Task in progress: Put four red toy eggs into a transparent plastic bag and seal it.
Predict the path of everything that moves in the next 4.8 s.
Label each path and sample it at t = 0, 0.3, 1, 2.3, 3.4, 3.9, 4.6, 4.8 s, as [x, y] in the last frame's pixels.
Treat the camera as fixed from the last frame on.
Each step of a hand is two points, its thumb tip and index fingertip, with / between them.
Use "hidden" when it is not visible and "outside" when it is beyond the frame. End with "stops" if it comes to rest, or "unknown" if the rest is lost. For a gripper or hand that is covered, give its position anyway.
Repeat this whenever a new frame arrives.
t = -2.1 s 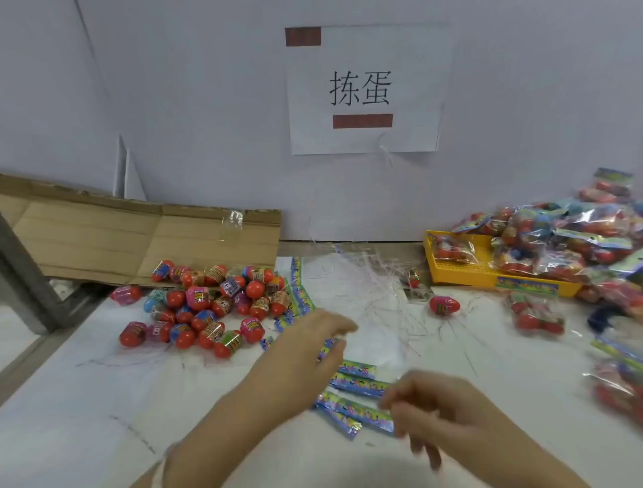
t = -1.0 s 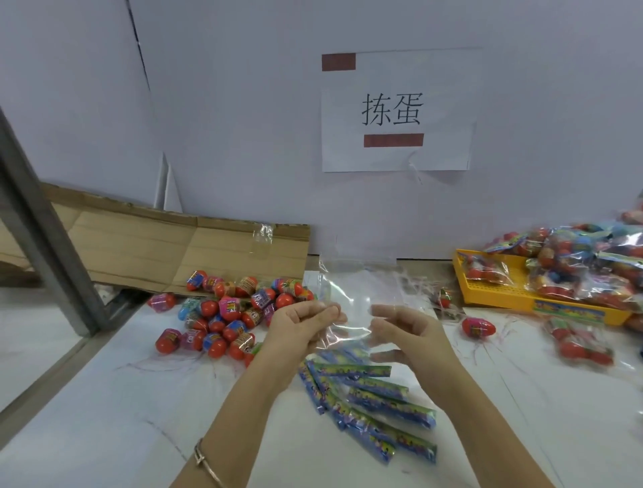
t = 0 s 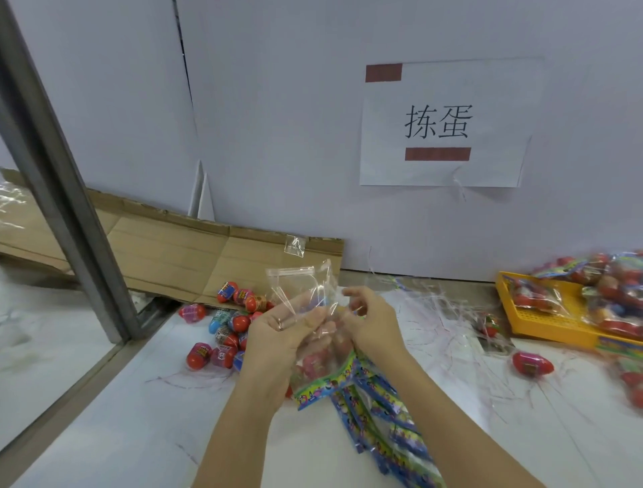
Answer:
transparent plastic bag with colorful header: [314, 337] [321, 339] [333, 344] [346, 372] [364, 345] [310, 301] [346, 308] [366, 324]
red toy egg with green label: hidden hidden [383, 280] [356, 329] [353, 344] [289, 310] [326, 323] [339, 333]
left hand: [323, 317]/[318, 292] [334, 321]/[325, 292] [360, 344]/[339, 303] [381, 346]/[376, 312] [374, 365]/[371, 344] [323, 325]/[307, 297] [346, 340]/[335, 303] [354, 355]/[351, 312]
right hand: [340, 305]/[336, 291] [333, 317]/[332, 317] [395, 269]/[384, 256] [366, 295]/[362, 330] [364, 326]/[370, 334] [370, 289]/[374, 262] [412, 273]/[413, 241] [408, 267]/[409, 233]

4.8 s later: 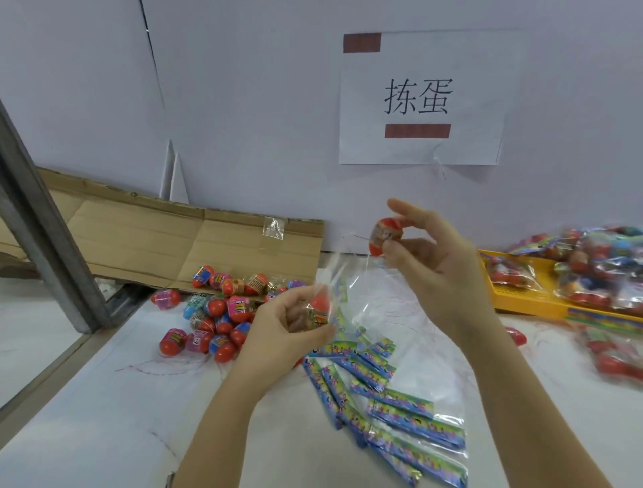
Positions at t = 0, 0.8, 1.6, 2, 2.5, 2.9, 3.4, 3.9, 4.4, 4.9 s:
transparent plastic bag with colorful header: [344, 302] [350, 302] [345, 301] [358, 306] [339, 294] [341, 296] [317, 294] [285, 291] [262, 282] [317, 296]
red toy egg with green label: [316, 312] [322, 308] [331, 309] [340, 316] [323, 306] [324, 312] [309, 312] [279, 310] [246, 296] [300, 311]
red toy egg with brown label: [385, 236] [377, 254] [346, 272] [366, 304] [348, 300] [352, 306] [340, 312] [307, 304] [275, 285] hidden
left hand: [332, 333]/[328, 290] [337, 332]/[331, 289] [343, 328]/[338, 295] [354, 340]/[353, 299] [345, 314]/[346, 292] [354, 319]/[348, 290] [338, 313]/[335, 294] [314, 300]/[307, 280] [281, 293]/[277, 276] [338, 317]/[317, 273]
right hand: [385, 241]/[384, 205] [366, 265]/[374, 245] [382, 245]/[403, 215] [348, 277]/[350, 281] [340, 284]/[336, 284] [338, 281]/[341, 294] [334, 293]/[329, 292] [325, 296]/[321, 280] [301, 344]/[287, 322] [399, 228]/[383, 222]

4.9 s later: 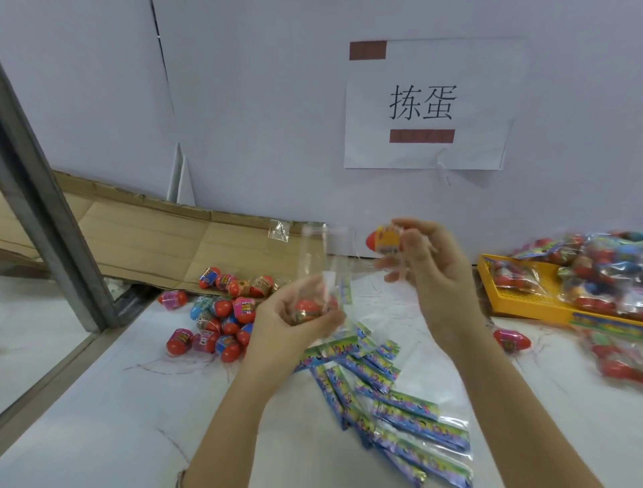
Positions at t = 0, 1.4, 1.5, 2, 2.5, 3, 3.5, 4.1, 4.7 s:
transparent plastic bag with colorful header: [323, 297] [342, 303] [346, 304] [343, 304] [339, 306] [356, 314] [365, 343] [379, 326] [371, 331]
red toy egg with green label: [306, 312] [322, 322] [325, 323] [323, 318] [325, 334] hidden hidden hidden hidden
red toy egg with brown label: hidden [346, 333] [349, 333] [349, 327] [349, 325] [358, 342] [366, 364] [366, 352] [368, 353]
red toy egg with orange label: [386, 239] [347, 300] [351, 298] [338, 292] [324, 289] [345, 299] [368, 319] [450, 232] [390, 280]
left hand: [344, 317]/[323, 274] [354, 318]/[329, 271] [355, 322]/[333, 274] [355, 317]/[345, 277] [334, 294]/[342, 284] [358, 319]/[359, 295] [377, 345]/[371, 308] [364, 326]/[346, 280] [367, 338]/[360, 298]
right hand: [405, 231]/[389, 225] [432, 318]/[412, 305] [436, 271]/[416, 252] [352, 291]/[336, 281] [340, 290]/[341, 276] [389, 248]/[386, 219] [383, 331]/[379, 319] [455, 233]/[448, 208] [378, 295]/[373, 257]

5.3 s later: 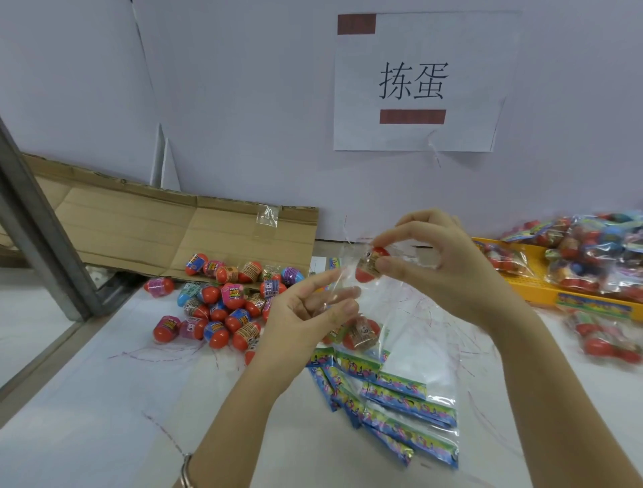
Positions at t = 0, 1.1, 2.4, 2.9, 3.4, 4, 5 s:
transparent plastic bag with colorful header: [360, 312] [287, 280] [332, 300] [333, 301] [330, 293] [321, 277] [325, 297]
red toy egg with green label: hidden [282, 298] hidden hidden hidden [314, 301] [323, 327]
red toy egg with brown label: [361, 333] [309, 292] [340, 318] [341, 318] [339, 314] [340, 294] [348, 316]
red toy egg with orange label: [372, 265] [272, 265] [316, 287] [323, 286] [314, 285] [308, 265] [313, 297]
red toy egg with yellow label: hidden hidden [353, 233] [345, 252] [340, 273] [337, 265] [344, 286]
left hand: [355, 308]/[345, 268] [288, 271]/[291, 268] [343, 294]/[336, 262] [346, 299]/[343, 262] [342, 286]/[336, 259] [317, 273]/[329, 270] [281, 256]/[290, 247]
right hand: [375, 265]/[370, 251] [341, 299]/[326, 277] [352, 227]/[341, 204] [338, 260]/[333, 232] [323, 257]/[333, 216] [328, 250]/[329, 223] [328, 244]/[330, 250]

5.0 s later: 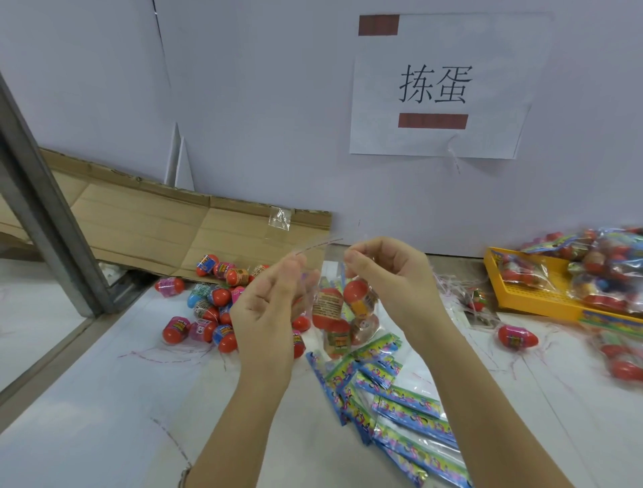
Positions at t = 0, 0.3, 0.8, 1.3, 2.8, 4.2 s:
transparent plastic bag with colorful header: [340, 307] [345, 313] [337, 333] [336, 345] [293, 320] [320, 309]
red toy egg with green label: [337, 339] [338, 342] [328, 355] hidden [283, 347] [310, 325]
red toy egg with brown label: [363, 328] [367, 334] [350, 348] hidden [314, 343] [338, 325]
red toy egg with orange label: [328, 307] [324, 307] [321, 320] hidden [283, 308] [306, 293]
red toy egg with yellow label: [360, 297] [359, 296] [344, 326] hidden [312, 305] [339, 288]
left hand: [296, 264]/[304, 253] [309, 274]/[305, 258] [311, 276]/[309, 256] [332, 287]/[323, 260] [265, 268]/[263, 253] [284, 262]/[298, 262]
right hand: [344, 252]/[346, 258] [344, 254]/[346, 257] [323, 270]/[319, 264] [344, 265]/[341, 272] [462, 325]/[462, 329] [349, 269]/[348, 267]

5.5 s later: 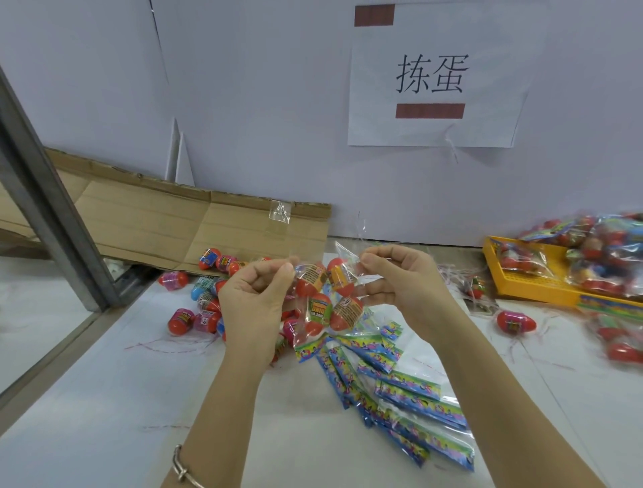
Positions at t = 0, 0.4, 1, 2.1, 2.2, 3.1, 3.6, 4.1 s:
transparent plastic bag with colorful header: [330, 300] [332, 297] [341, 308] [359, 318] [360, 317] [357, 306] [366, 252] [317, 240]
red toy egg with green label: [318, 314] [318, 316] [326, 322] [344, 332] [345, 331] [345, 320] [333, 269] [323, 225]
red toy egg with brown label: [346, 313] [348, 316] [357, 321] [371, 322] [371, 320] [373, 314] [335, 275] [302, 240]
red toy egg with orange label: [309, 280] [313, 282] [319, 286] [328, 305] [328, 303] [334, 285] [349, 249] [335, 259]
red toy egg with yellow label: [342, 277] [344, 280] [353, 282] [356, 290] [356, 291] [368, 283] [373, 249] [309, 268]
left hand: [291, 266]/[295, 259] [297, 270]/[289, 246] [295, 269]/[307, 260] [345, 291]/[318, 314] [341, 306]/[318, 313] [347, 307]/[349, 281] [303, 276]/[311, 287] [297, 258]/[318, 255]
right hand: [359, 259]/[356, 258] [363, 264]/[360, 258] [370, 266]/[370, 261] [381, 268]/[380, 271] [381, 268]/[381, 272] [391, 284]/[377, 234] [380, 269]/[382, 239] [351, 271]/[349, 236]

